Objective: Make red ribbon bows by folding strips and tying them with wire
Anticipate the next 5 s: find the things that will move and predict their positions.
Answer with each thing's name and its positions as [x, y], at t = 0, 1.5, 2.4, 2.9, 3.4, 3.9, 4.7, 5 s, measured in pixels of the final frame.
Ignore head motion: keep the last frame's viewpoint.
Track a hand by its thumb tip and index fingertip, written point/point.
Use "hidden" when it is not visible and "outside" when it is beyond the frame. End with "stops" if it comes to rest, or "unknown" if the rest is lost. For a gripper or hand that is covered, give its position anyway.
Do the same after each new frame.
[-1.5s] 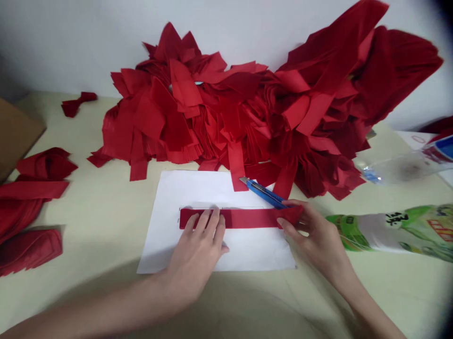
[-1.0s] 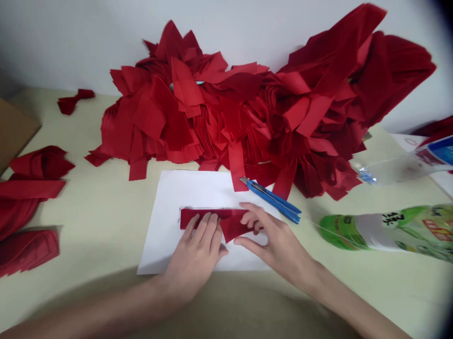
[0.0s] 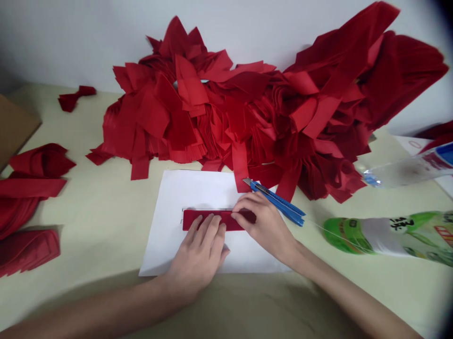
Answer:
red ribbon strip: [222, 218] [228, 220] [226, 220] [227, 220] [227, 217] [226, 220] [229, 224] [229, 217]
left hand: [225, 241]/[222, 226] [225, 243]/[223, 224] [226, 244]/[223, 226] [225, 244]/[223, 227] [219, 226]/[220, 230] [219, 209]/[221, 214] [226, 214]/[225, 218] [226, 207]/[225, 214]
right hand: [237, 212]/[235, 216] [271, 228]/[265, 224] [269, 228]/[264, 224] [268, 228]/[265, 226] [234, 234]/[229, 229] [234, 232]/[228, 232] [233, 214]/[232, 219] [236, 209]/[233, 211]

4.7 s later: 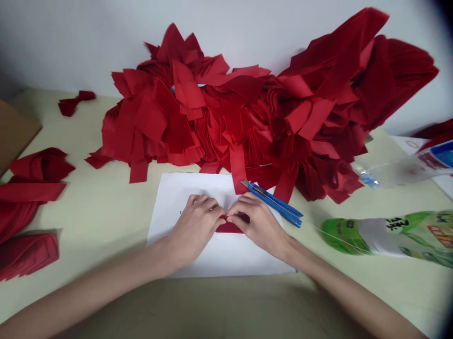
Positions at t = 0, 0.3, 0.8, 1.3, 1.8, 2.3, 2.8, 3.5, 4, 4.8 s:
red ribbon strip: [226, 226] [227, 219] [227, 233] [231, 237] [226, 228] [226, 227] [226, 225] stops
left hand: [223, 215]/[223, 220] [223, 209]/[222, 216] [218, 255]/[219, 254] [204, 258]/[215, 263] [218, 235]/[218, 245] [217, 226]/[221, 235] [218, 218]/[219, 228] [215, 217]/[217, 224] [213, 226]/[210, 236] [212, 226]/[212, 234]
right hand: [231, 216]/[230, 221] [234, 210]/[231, 213] [241, 245]/[232, 246] [238, 245]/[235, 255] [232, 239]/[231, 242] [235, 226]/[233, 234] [236, 222]/[233, 227] [236, 219]/[236, 225] [236, 229]/[232, 231] [235, 231]/[231, 234]

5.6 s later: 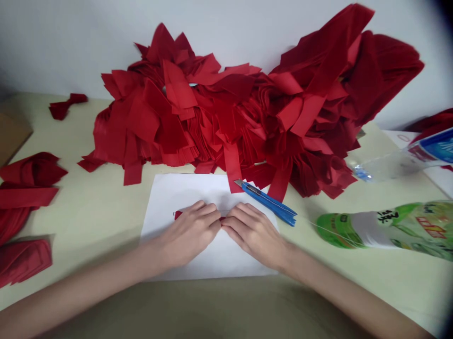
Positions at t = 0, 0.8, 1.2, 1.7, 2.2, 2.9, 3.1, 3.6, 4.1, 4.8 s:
red ribbon strip: [222, 219] [219, 227] [217, 226] [217, 228] [221, 216] [225, 217] [223, 218] [216, 218] [218, 214] [214, 210]
thin metal wire: [314, 225] [314, 225] [314, 225] [314, 225] [314, 225] [314, 225] [314, 225] [314, 225] [290, 195] [263, 162]
green-labelled plastic tea bottle: [386, 227] [386, 227] [386, 227] [386, 227] [386, 227] [386, 227] [386, 227] [386, 227] [386, 227] [401, 226]
left hand: [212, 226]/[211, 232] [213, 222]/[207, 227] [208, 233]/[207, 237] [211, 228]/[207, 237] [201, 203]/[204, 207] [220, 214]/[223, 209] [220, 214]/[222, 212] [217, 216]/[209, 218] [218, 217]/[214, 221] [214, 210]/[214, 212]
right hand: [225, 225]/[225, 227] [223, 222]/[227, 226] [226, 236]/[224, 235] [222, 233]/[226, 232] [226, 214]/[226, 218] [223, 213]/[223, 223] [223, 214]/[224, 224] [231, 187]/[220, 204] [206, 190]/[198, 179] [275, 153]/[263, 151]

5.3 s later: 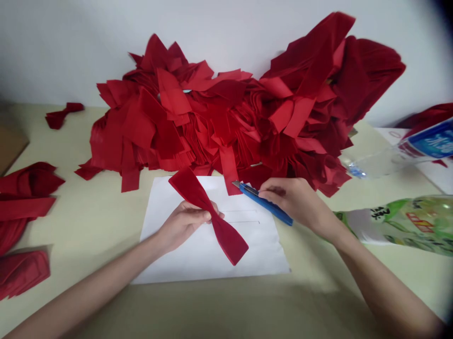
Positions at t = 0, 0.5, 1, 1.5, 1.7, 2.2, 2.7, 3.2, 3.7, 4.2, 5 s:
thin metal wire: [259, 191] [242, 200] [223, 209] [219, 207] [221, 208] [219, 195] [220, 211] [215, 212] [218, 215] [219, 218] [219, 209]
green-labelled plastic tea bottle: [384, 223] [382, 224] [376, 223] [370, 227] [371, 227] [372, 227] [372, 227] [377, 228] stops
left hand: [211, 216]/[211, 217] [213, 218]/[215, 216] [214, 218]/[216, 219] [210, 215]/[217, 216] [210, 217]/[214, 217] [212, 218]/[213, 221] [214, 217]/[218, 221] [217, 213]/[219, 214] [220, 216]/[219, 216] [221, 218]/[218, 219] [214, 212]/[215, 212]
right hand: [262, 192]/[261, 198] [261, 195]/[261, 202] [231, 202]/[233, 213] [224, 203]/[225, 212] [228, 202]/[228, 209] [230, 196]/[222, 197] [224, 208]/[223, 217] [218, 212]/[216, 219] [223, 213]/[224, 220] [226, 216]/[227, 221] [227, 207]/[231, 213]

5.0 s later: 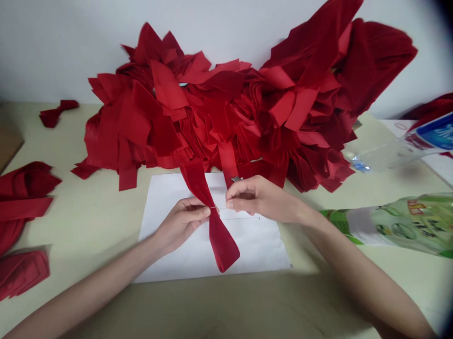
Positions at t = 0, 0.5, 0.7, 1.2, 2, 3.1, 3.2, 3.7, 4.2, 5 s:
red ribbon strip: [213, 211] [211, 210] [210, 210] [210, 211] [212, 223] [217, 257] [216, 240] [212, 238] [211, 217] [225, 280]
thin metal wire: [218, 206] [217, 206] [216, 206] [216, 207] [216, 219] [215, 252] [218, 234] [208, 222] [215, 214] [225, 279]
left hand: [213, 210]/[214, 210] [212, 208]/[214, 208] [211, 208]/[213, 207] [211, 210]/[214, 203] [212, 225]/[210, 214] [217, 250]/[212, 227] [214, 235]/[204, 215] [213, 228]/[201, 215] [211, 213]/[192, 201] [220, 281]/[226, 267]
right hand: [226, 205]/[230, 211] [222, 203]/[223, 210] [221, 204]/[223, 209] [221, 204]/[222, 208] [227, 227]/[225, 228] [233, 259]/[224, 262] [230, 238]/[223, 244] [215, 220]/[216, 232] [219, 213]/[221, 223] [227, 254]/[222, 258]

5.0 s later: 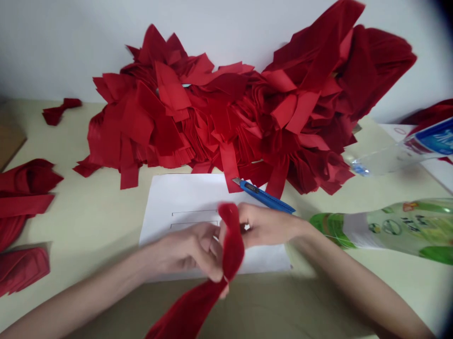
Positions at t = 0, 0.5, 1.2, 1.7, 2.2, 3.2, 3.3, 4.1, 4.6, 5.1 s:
red ribbon strip: [225, 280] [212, 259] [211, 216] [227, 285] [211, 233] [212, 220] [212, 221] [212, 219] [212, 208] [212, 209]
thin metal wire: [226, 279] [216, 252] [215, 215] [225, 291] [214, 231] [215, 219] [216, 219] [218, 220] [217, 209] [216, 209]
green-labelled plastic tea bottle: [381, 230] [381, 230] [379, 229] [377, 229] [378, 231] [378, 234] [378, 235] [375, 237] stops
right hand: [228, 253]/[223, 258] [247, 265]/[223, 253] [223, 213]/[224, 223] [229, 255]/[225, 266] [246, 245]/[229, 240] [227, 215]/[234, 226] [226, 218]/[231, 228] [233, 227]/[230, 231] [227, 207]/[231, 219] [229, 206]/[237, 220]

